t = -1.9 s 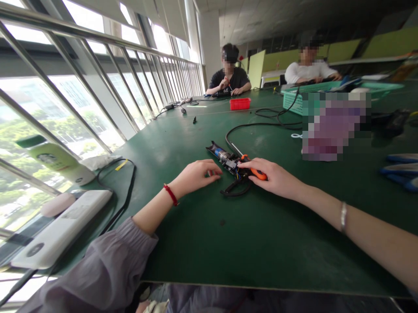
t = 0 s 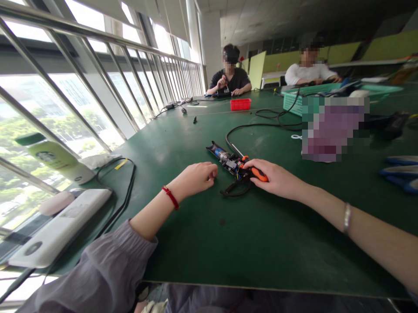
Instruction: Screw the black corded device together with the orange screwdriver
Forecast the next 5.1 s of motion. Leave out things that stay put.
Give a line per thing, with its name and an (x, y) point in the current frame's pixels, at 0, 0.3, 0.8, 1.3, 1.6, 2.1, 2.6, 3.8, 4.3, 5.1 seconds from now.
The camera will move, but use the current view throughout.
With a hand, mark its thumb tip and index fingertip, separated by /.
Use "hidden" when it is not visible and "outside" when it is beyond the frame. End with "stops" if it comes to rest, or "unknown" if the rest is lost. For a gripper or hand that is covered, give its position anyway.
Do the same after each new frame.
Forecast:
orange and black screwdriver: (254, 170) (254, 170) (253, 170) (252, 170) (252, 169) (252, 169) (260, 160) (274, 157) (292, 158) (281, 161)
left hand: (210, 179)/(215, 179) (210, 179)/(216, 179) (214, 179)/(221, 178) (234, 167)/(238, 168) (233, 167)/(237, 168) (232, 170)/(236, 171) (231, 171)/(234, 172) (234, 172)/(235, 174) (229, 172)/(232, 153) (233, 176)/(220, 164)
right hand: (253, 180)/(244, 170) (253, 180)/(243, 171) (252, 181)/(243, 171) (251, 181)/(243, 171) (252, 181)/(243, 171) (252, 180)/(243, 170) (259, 169)/(256, 157) (272, 167)/(264, 157) (285, 162)/(292, 154) (276, 166)/(279, 159)

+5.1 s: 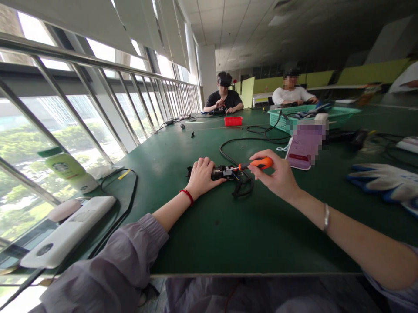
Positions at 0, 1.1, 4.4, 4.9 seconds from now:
right hand: (250, 167)/(252, 163) (256, 159)/(254, 155) (250, 164)/(248, 157) (250, 163)/(250, 152)

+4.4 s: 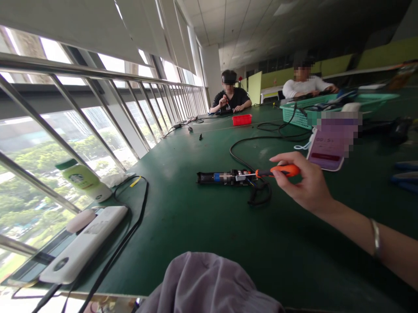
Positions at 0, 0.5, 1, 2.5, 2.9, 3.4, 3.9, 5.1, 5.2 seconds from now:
orange and black screwdriver: (274, 172) (270, 168) (273, 168) (274, 173) (271, 171) (273, 179) stops
right hand: (274, 173)/(271, 165) (273, 172)/(274, 159) (278, 172)/(275, 161) (269, 175)/(270, 162) (268, 179)/(271, 158) (263, 180)/(264, 167) (266, 176)/(264, 171) (264, 181)/(266, 159) (264, 178)/(265, 167)

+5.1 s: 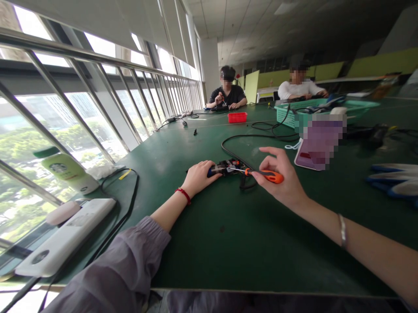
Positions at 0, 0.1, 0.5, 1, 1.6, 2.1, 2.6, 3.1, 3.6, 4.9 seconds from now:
orange and black screwdriver: (260, 175) (261, 174) (262, 172) (261, 170) (260, 174) (261, 172) (262, 170) (261, 171) (259, 169) (242, 196)
black corded device: (217, 169) (218, 169) (217, 169) (217, 168) (217, 169) (217, 169) (217, 169) (217, 169) (216, 169) (186, 166)
left hand: (221, 174)/(215, 168) (221, 174)/(215, 168) (221, 174)/(215, 168) (221, 174)/(215, 168) (221, 175)/(215, 168) (220, 175)/(215, 168) (220, 175)/(215, 168) (221, 175)/(216, 169) (220, 175)/(215, 169) (192, 168)/(186, 167)
right hand: (254, 175)/(258, 154) (254, 172)/(256, 162) (256, 169)/(256, 158) (257, 169)/(259, 157) (255, 173)/(257, 155) (255, 170)/(254, 162) (257, 168)/(256, 164) (254, 174)/(254, 161) (256, 174)/(260, 151) (240, 209)/(234, 201)

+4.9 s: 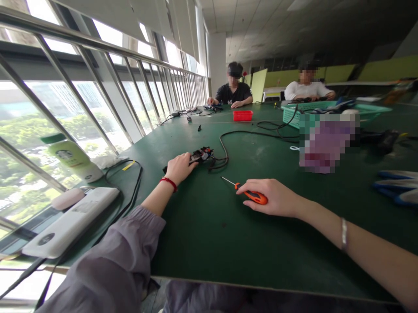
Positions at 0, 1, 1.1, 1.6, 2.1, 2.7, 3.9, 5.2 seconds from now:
orange and black screwdriver: (248, 192) (248, 192) (248, 191) (266, 157) (259, 166) stops
black corded device: (191, 160) (158, 153) (163, 150) (230, 166) stops
left hand: (197, 162)/(191, 161) (159, 155)/(157, 148) (163, 152)/(163, 146) (232, 172)/(232, 163) (182, 155)/(186, 152) (179, 159)/(183, 159) (181, 161)/(185, 161) (239, 170)/(240, 169)
right hand: (246, 205)/(239, 197) (247, 206)/(239, 197) (248, 202)/(240, 195) (262, 170)/(259, 157) (257, 180)/(251, 166) (258, 182)/(250, 167) (258, 183)/(250, 169) (256, 175)/(258, 169)

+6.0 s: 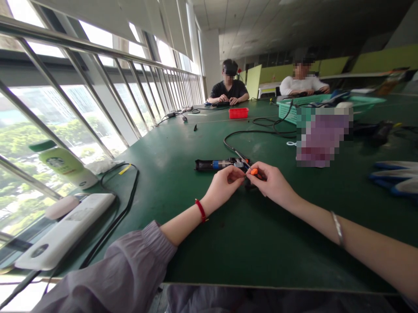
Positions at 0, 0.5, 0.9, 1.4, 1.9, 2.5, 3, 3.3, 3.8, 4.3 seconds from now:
orange and black screwdriver: (253, 170) (257, 171) (259, 177) (260, 177) (259, 178) stops
right hand: (247, 176)/(248, 176) (248, 173)/(249, 167) (246, 175)/(245, 168) (248, 173)/(244, 169) (247, 175)/(245, 171) (245, 177)/(244, 172) (246, 179)/(243, 172) (247, 178)/(243, 172) (247, 177)/(245, 170) (248, 179)/(246, 169)

